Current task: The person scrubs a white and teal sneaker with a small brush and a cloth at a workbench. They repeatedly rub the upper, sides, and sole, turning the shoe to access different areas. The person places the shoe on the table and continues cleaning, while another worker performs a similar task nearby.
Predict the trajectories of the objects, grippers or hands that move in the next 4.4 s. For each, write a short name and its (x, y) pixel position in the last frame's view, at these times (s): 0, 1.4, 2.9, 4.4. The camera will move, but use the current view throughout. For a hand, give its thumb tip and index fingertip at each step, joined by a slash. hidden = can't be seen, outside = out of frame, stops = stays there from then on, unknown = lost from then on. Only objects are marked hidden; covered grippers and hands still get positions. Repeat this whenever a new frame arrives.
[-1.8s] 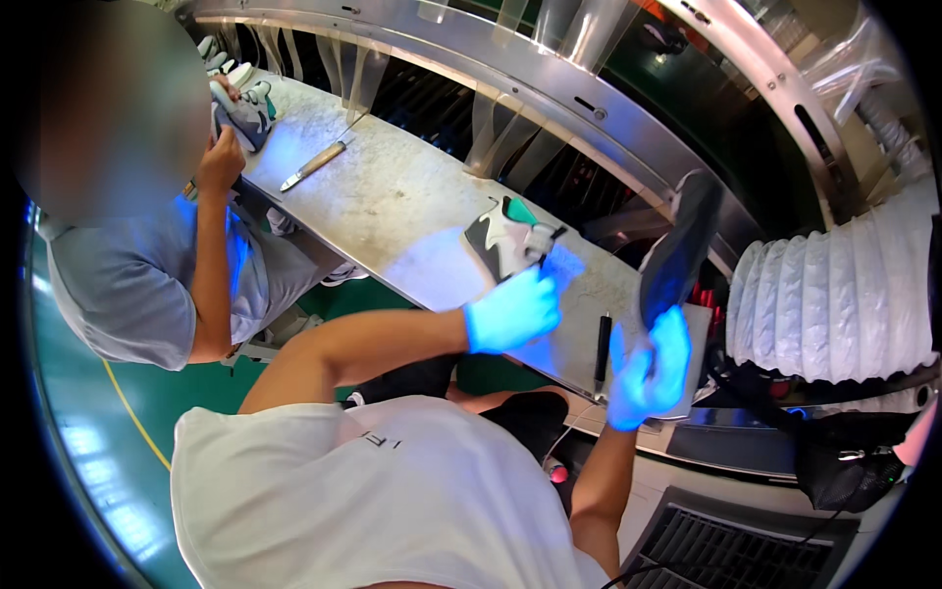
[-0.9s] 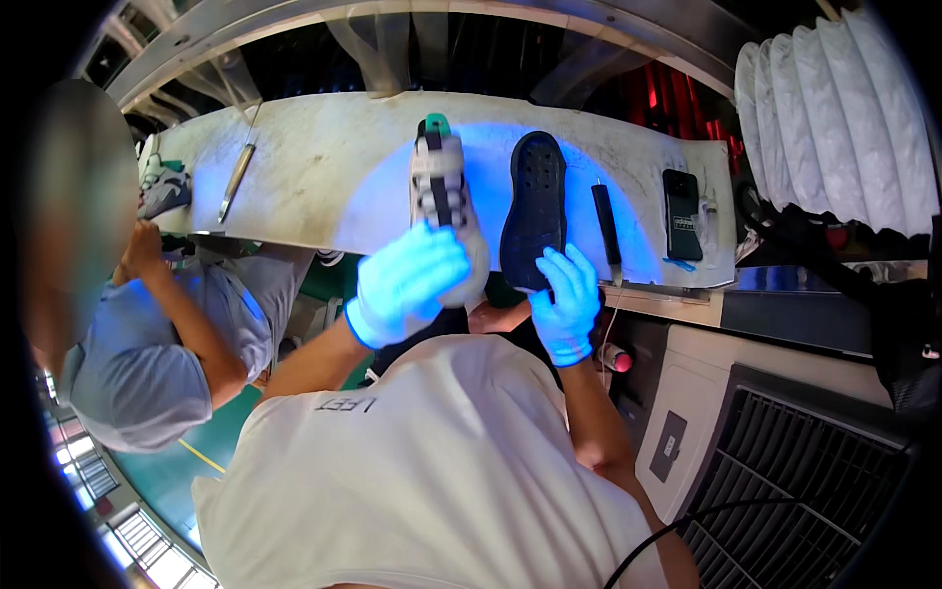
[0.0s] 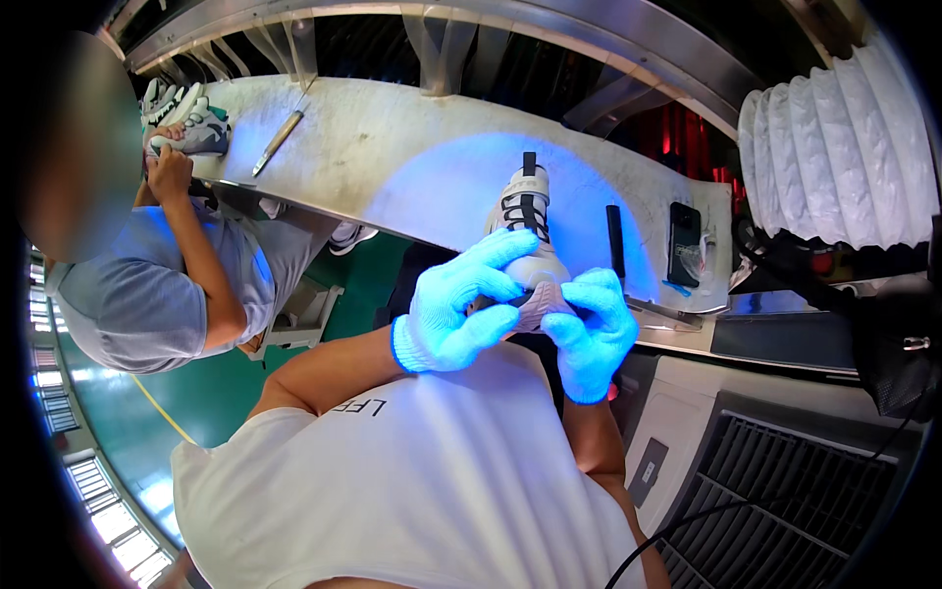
white and teal sneaker: (527, 243) (517, 236) (507, 208) (490, 189)
black shoe sole with pinkish tread: (536, 306) (513, 327) (490, 261) (462, 232)
left hand: (512, 313)/(507, 297) (494, 318)/(506, 291) (477, 249)/(472, 203) (441, 223)/(448, 181)
right hand: (535, 319)/(564, 292) (475, 323)/(521, 277) (449, 271)/(511, 238) (436, 251)/(488, 205)

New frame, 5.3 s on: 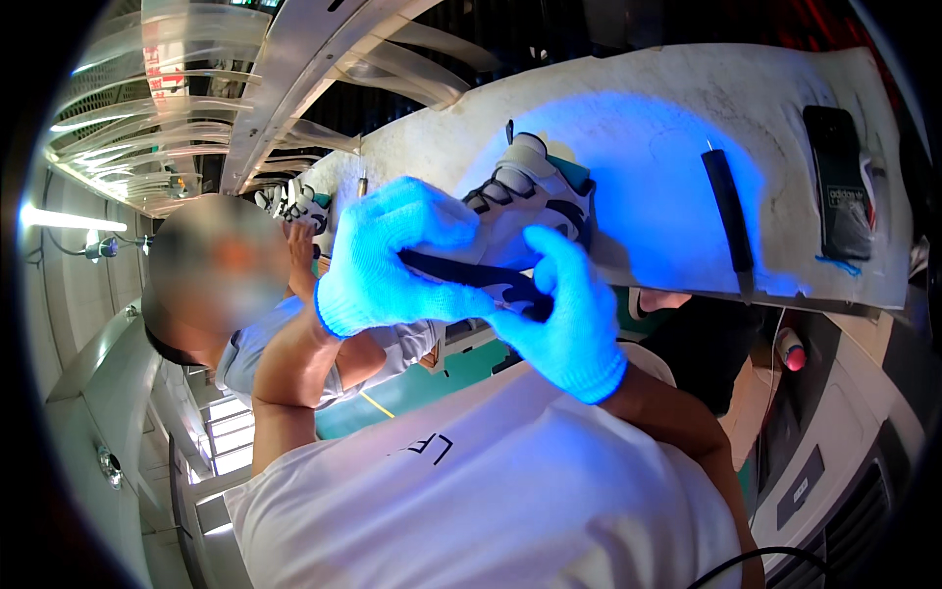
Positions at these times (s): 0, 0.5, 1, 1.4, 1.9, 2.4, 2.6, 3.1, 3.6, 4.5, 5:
white and teal sneaker: (518, 218) (508, 213) (511, 205) (511, 219) (513, 233) (504, 226) (520, 210) (524, 223) (599, 229) (489, 304) (574, 304)
black shoe sole with pinkish tread: (497, 284) (488, 275) (492, 266) (498, 277) (496, 292) (493, 280) (512, 267) (480, 273) (609, 285) (480, 381) (531, 315)
left hand: (478, 312)/(457, 240) (461, 308)/(451, 237) (476, 267)/(465, 207) (471, 307)/(471, 209) (441, 323)/(480, 254) (449, 309)/(483, 209) (503, 287)/(487, 211) (503, 287)/(515, 212) (575, 345)/(566, 275) (485, 386)/(450, 370) (546, 439)/(546, 425)
right hand: (485, 309)/(531, 234) (498, 293)/(533, 222) (476, 286)/(502, 216) (482, 298)/(523, 219) (506, 303)/(533, 244) (503, 295)/(532, 236) (500, 286)/(527, 230) (523, 295)/(562, 227) (596, 330)/(649, 246) (477, 403)/(498, 338) (548, 434)/(594, 370)

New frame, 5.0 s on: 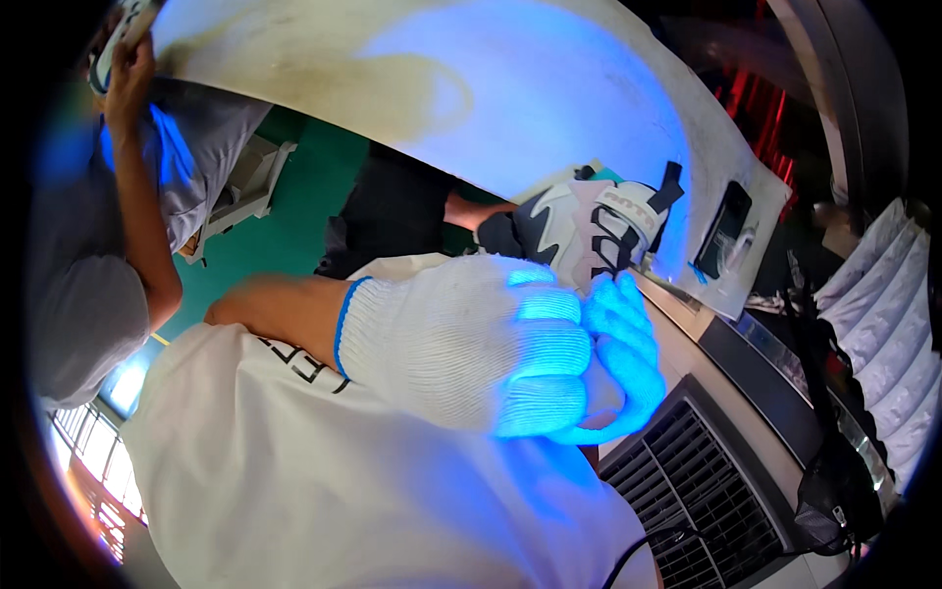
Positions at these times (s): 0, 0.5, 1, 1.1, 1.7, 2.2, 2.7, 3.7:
white and teal sneaker: (581, 250) (601, 263) (616, 270) (617, 266) (614, 253) (624, 228) (600, 179) (602, 151)
black shoe sole with pinkish tread: (497, 239) (530, 252) (544, 258) (539, 253) (573, 304) (612, 348) (602, 291) (577, 206)
left hand: (535, 395)/(563, 384) (580, 398)/(590, 378) (592, 397)/(620, 373) (591, 398)/(619, 368) (545, 342)/(544, 262) (609, 346)/(630, 302) (599, 298)/(633, 273) (532, 193)/(563, 153)
right hand: (532, 388)/(588, 321) (579, 388)/(614, 330) (592, 417)/(622, 359) (586, 413)/(627, 363) (583, 358)/(666, 309) (599, 343)/(653, 313) (572, 306)/(620, 264) (585, 223)/(630, 189)

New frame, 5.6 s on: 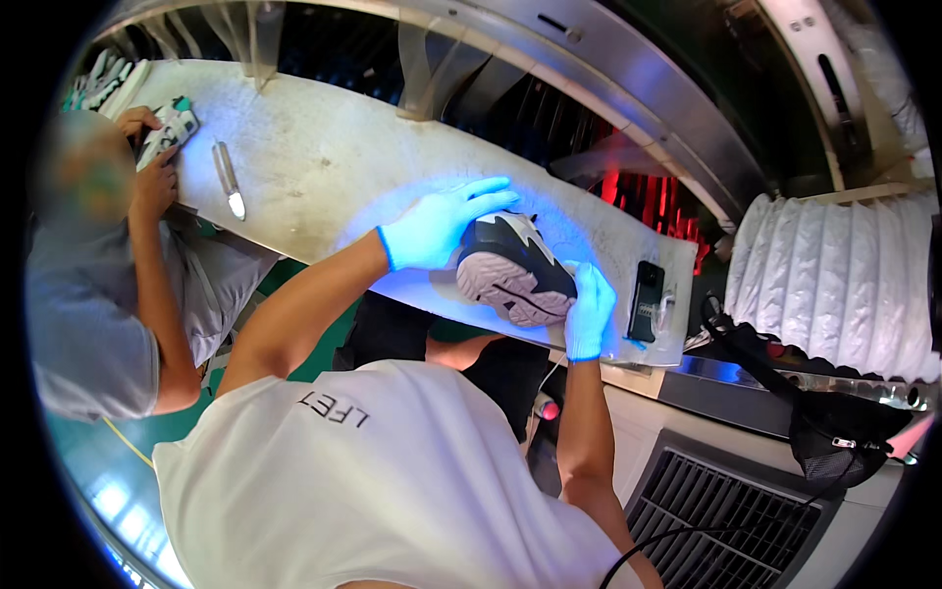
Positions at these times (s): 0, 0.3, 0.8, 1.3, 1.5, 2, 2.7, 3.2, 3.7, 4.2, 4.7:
white and teal sneaker: (518, 243) (554, 262) (567, 287) (567, 223) (547, 244) (443, 349) (446, 356) (441, 361) (446, 350) (520, 354) (520, 365)
black shoe sole with pinkish tread: (512, 284) (536, 293) (595, 317) (562, 277) (535, 302) (434, 394) (435, 411) (430, 406) (437, 386) (498, 402) (484, 423)
left hand: (475, 236)/(508, 204) (517, 295)/(555, 233) (546, 331)/(560, 261) (553, 314)/(537, 206) (525, 326)/(492, 239) (431, 409)/(412, 348) (431, 415)/(425, 394) (422, 415)/(412, 384) (436, 406)/(450, 314) (496, 409)/(535, 319) (509, 431)/(534, 366)
right hand: (585, 269)/(570, 266) (582, 247)/(548, 223) (627, 334)/(627, 269) (604, 251)/(611, 225) (547, 327)/(583, 293) (440, 421)/(462, 384) (431, 424)/(449, 397) (429, 422)/(439, 393) (430, 409)/(477, 330) (479, 436)/(546, 317) (496, 436)/(549, 345)

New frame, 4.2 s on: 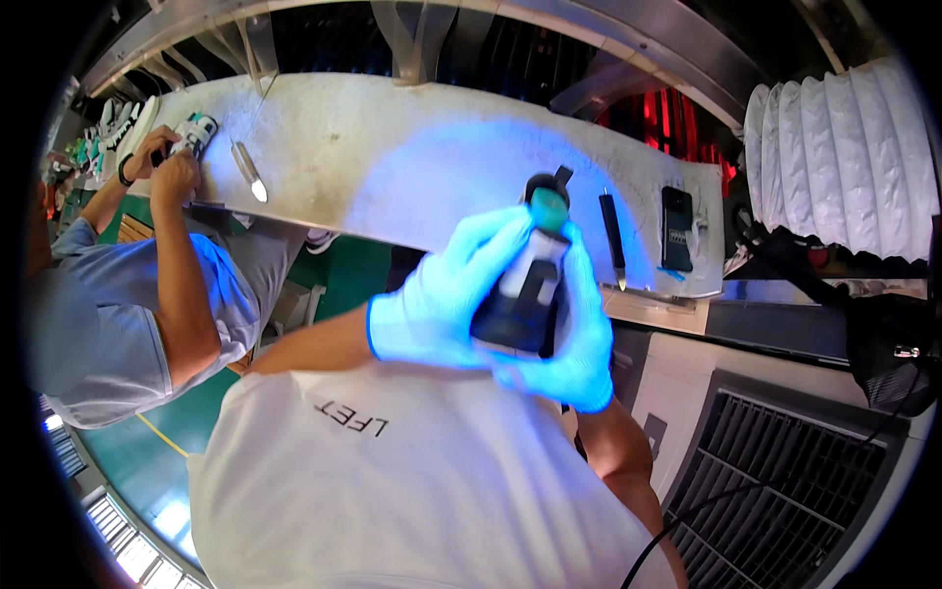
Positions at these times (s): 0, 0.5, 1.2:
white and teal sneaker: (530, 272) (535, 287) (545, 290)
black shoe sole with pinkish tread: (512, 327) (502, 353) (515, 373)
left hand: (518, 342)/(530, 224) (532, 364)/(541, 277) (542, 390)/(563, 329)
right hand: (496, 368)/(554, 234) (516, 368)/(568, 269) (513, 395)/(555, 314)

